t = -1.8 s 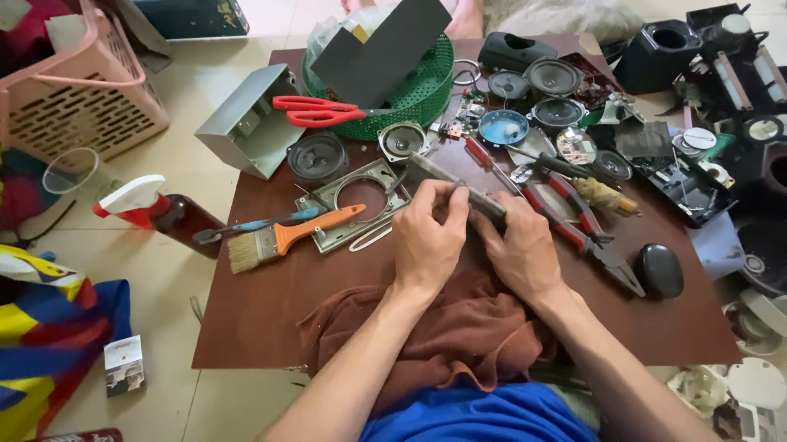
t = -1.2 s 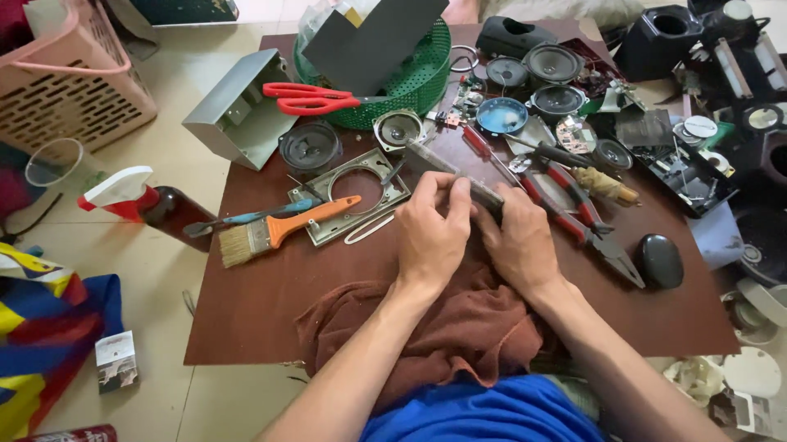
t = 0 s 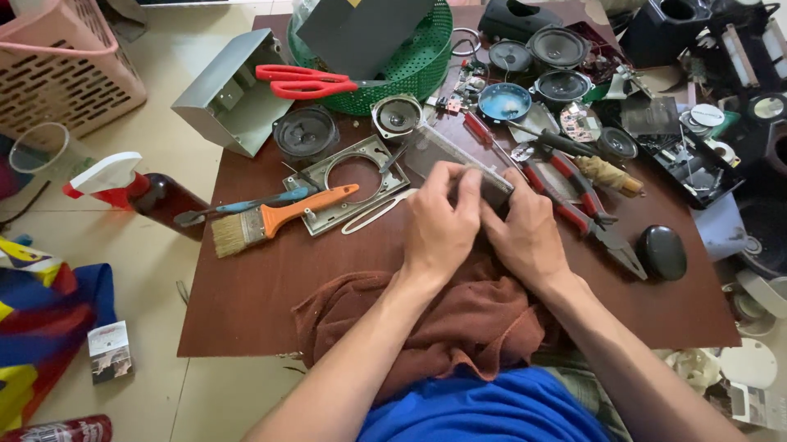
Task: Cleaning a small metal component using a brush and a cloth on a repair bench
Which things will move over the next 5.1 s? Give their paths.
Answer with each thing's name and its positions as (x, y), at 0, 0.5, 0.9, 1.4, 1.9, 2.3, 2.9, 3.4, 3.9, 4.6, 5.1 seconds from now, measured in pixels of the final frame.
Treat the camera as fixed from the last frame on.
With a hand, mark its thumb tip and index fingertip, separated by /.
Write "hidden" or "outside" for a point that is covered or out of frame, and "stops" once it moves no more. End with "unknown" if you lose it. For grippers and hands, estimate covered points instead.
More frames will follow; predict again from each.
gray metal mesh speaker grille: (456, 163) (456, 160) (455, 162) (474, 159) (471, 158) (474, 155) (481, 152) (479, 157) (471, 156) (465, 161) (463, 162)
silver metal tweezers: (376, 212) (376, 212) (376, 212) (376, 212) (376, 212) (376, 212) (392, 208) (410, 225) hidden hidden hidden
left hand: (473, 171)/(471, 179) (488, 181)/(481, 187) (475, 174)/(470, 181) (450, 198)/(441, 204) (442, 191)/(437, 199) (435, 191)/(429, 199) (393, 228)/(392, 218) (405, 237)/(390, 239) (486, 198)/(483, 193) (507, 199)/(487, 210) (487, 189)/(471, 202)
right hand: (475, 201)/(495, 195) (479, 205)/(498, 194) (477, 203)/(495, 192) (479, 185)/(504, 187) (477, 186)/(502, 190) (480, 183)/(504, 187) (488, 181)/(508, 185) (485, 183)/(507, 185) (482, 195)/(489, 200) (492, 198)/(510, 217) (485, 189)/(501, 214)

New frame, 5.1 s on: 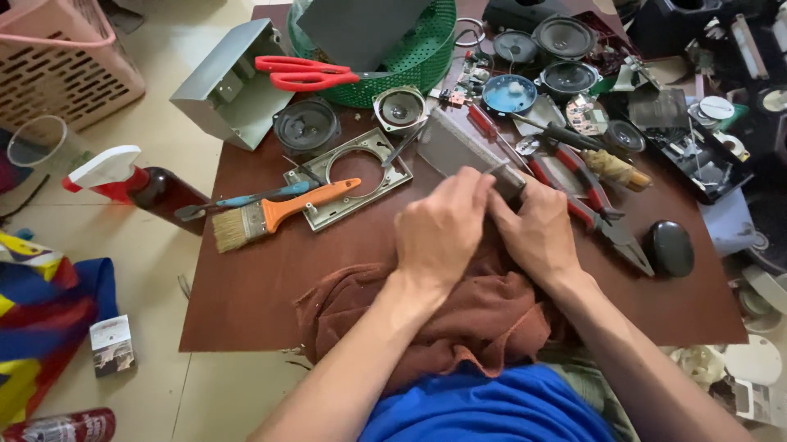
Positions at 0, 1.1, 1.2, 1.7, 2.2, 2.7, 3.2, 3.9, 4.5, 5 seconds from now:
gray metal mesh speaker grille: (467, 155) (486, 149) stops
silver metal tweezers: hidden (404, 193) (405, 192) (401, 198) (397, 205) (404, 214) (389, 204) stops
small yellow wrapper: hidden hidden hidden hidden hidden hidden hidden (543, 164) (552, 160) (438, 169)
left hand: (492, 183)/(475, 196) (407, 204)/(401, 192) (405, 207)/(398, 186) (446, 209)/(427, 210) (399, 230)/(376, 215) (400, 239)/(394, 249) (386, 226)/(379, 233) (388, 223)/(381, 230) (386, 223)/(380, 230) (366, 218)/(365, 213)
right hand: (489, 183)/(505, 207) (487, 185)/(522, 157) (488, 183)/(524, 152) (484, 186)/(515, 159) (505, 174)/(539, 147) (492, 183)/(545, 146) (496, 188)/(500, 180) (526, 185)/(551, 159) (556, 167)/(555, 164) (452, 174)/(447, 169)

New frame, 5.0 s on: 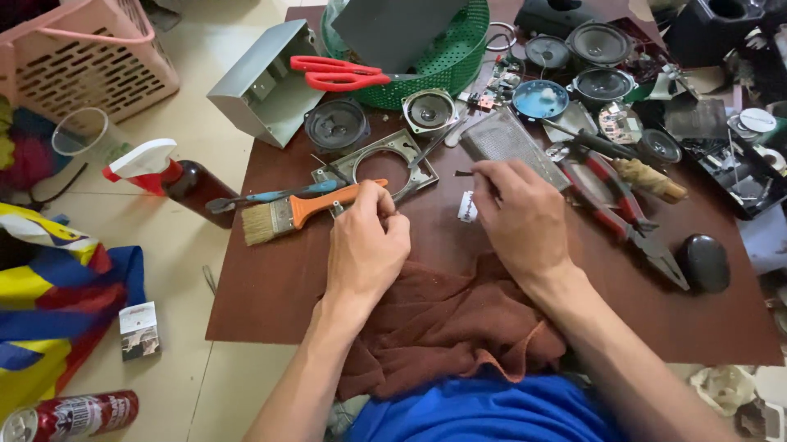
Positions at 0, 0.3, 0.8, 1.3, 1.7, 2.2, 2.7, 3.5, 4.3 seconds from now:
gray metal mesh speaker grille: (510, 147) (510, 147) (510, 147) (510, 147) (510, 147) (510, 147) (510, 147) (518, 172) (520, 184)
double-edge razor blade: (467, 206) (467, 206) (467, 206) (467, 206) (467, 206) (470, 206) (467, 204) (482, 185) (470, 164)
silver metal tweezers: (416, 202) (416, 200) (414, 194) (417, 194) (436, 220) (454, 222) (431, 226) (389, 234) (389, 234)
small yellow wrapper: (465, 173) (453, 169) (445, 177) (443, 177) (443, 177) (443, 177) (443, 177) (443, 177) hidden
left hand: (391, 219)/(390, 215) (416, 211)/(398, 193) (408, 199)/(398, 197) (413, 206)/(399, 196) (425, 225)/(426, 227) (447, 221)/(454, 224) (456, 224)/(457, 190) (484, 194)/(482, 188) (466, 174)/(464, 167)
right hand: (477, 179)/(473, 173) (458, 179)/(455, 172) (452, 191)/(446, 184) (472, 200)/(472, 180) (476, 226)/(477, 192) (475, 226)/(479, 176) (486, 210)/(477, 198) (522, 163)/(543, 114) (546, 193)/(610, 144)

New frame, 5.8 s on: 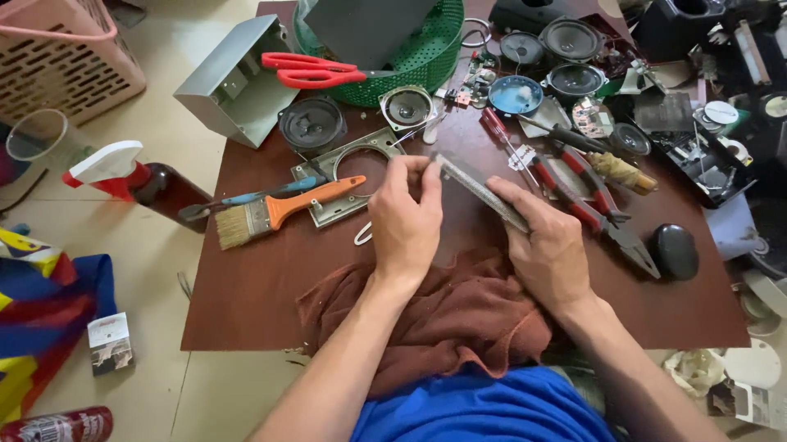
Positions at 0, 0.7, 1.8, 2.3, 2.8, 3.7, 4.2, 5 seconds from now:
left hand: (433, 166)/(431, 166) (439, 170)/(437, 166) (437, 170)/(439, 170) (440, 172)/(438, 169) (449, 175)/(445, 171) (435, 167)/(433, 163) (437, 165)/(440, 169) (435, 171)/(437, 176)

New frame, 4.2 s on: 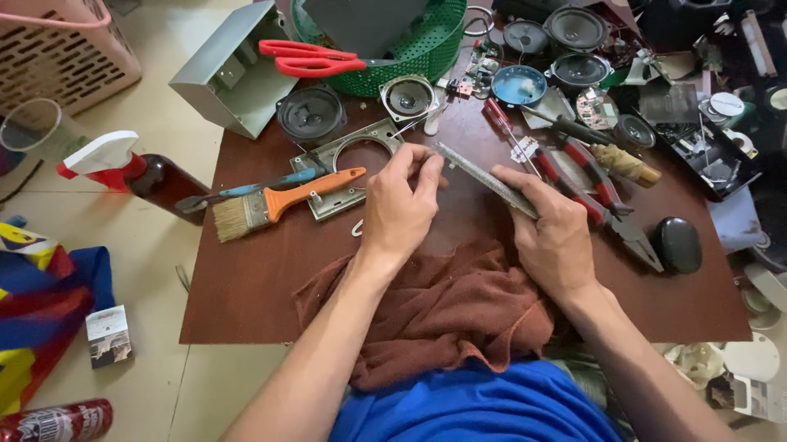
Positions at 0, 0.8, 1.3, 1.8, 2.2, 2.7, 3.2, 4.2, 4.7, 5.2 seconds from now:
gray metal mesh speaker grille: (487, 179) (485, 182) (483, 183) (481, 183) (481, 183) (480, 183) (479, 181) (511, 164) (492, 151) (470, 154)
double-edge razor blade: (432, 155) (435, 157) (430, 155) (455, 164) (457, 167) (440, 160) (456, 168) hidden hidden hidden
left hand: (437, 156)/(440, 161) (435, 162)/(437, 168) (429, 160)/(430, 169) (455, 172)/(452, 176) (454, 174)/(450, 182) (440, 167)/(434, 171) (454, 174)/(451, 182) (491, 187)/(492, 183) (500, 163)/(497, 166) (475, 159)/(473, 168)
right hand: (507, 196)/(492, 172) (508, 202)/(490, 173) (508, 203)/(489, 174) (506, 200)/(489, 174) (507, 200)/(487, 174) (504, 203)/(485, 177) (505, 203)/(486, 176) (516, 191)/(541, 119) (501, 192)/(516, 189) (483, 186)/(506, 190)

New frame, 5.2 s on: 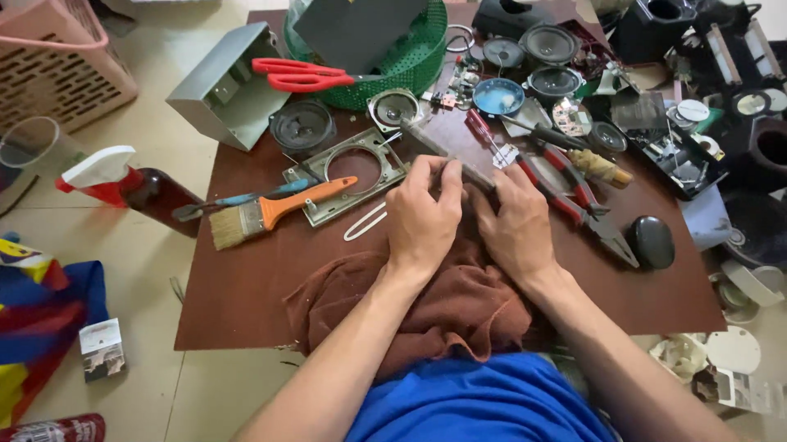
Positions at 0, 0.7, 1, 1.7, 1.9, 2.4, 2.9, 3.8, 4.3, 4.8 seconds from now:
left hand: (453, 163)/(453, 172) (453, 169)/(448, 175) (453, 170)/(447, 175) (459, 171)/(454, 179) (450, 168)/(447, 175) (457, 171)/(455, 179) (456, 170)/(452, 176) (444, 157)/(443, 160) (450, 156)/(447, 162) (455, 159)/(452, 162)

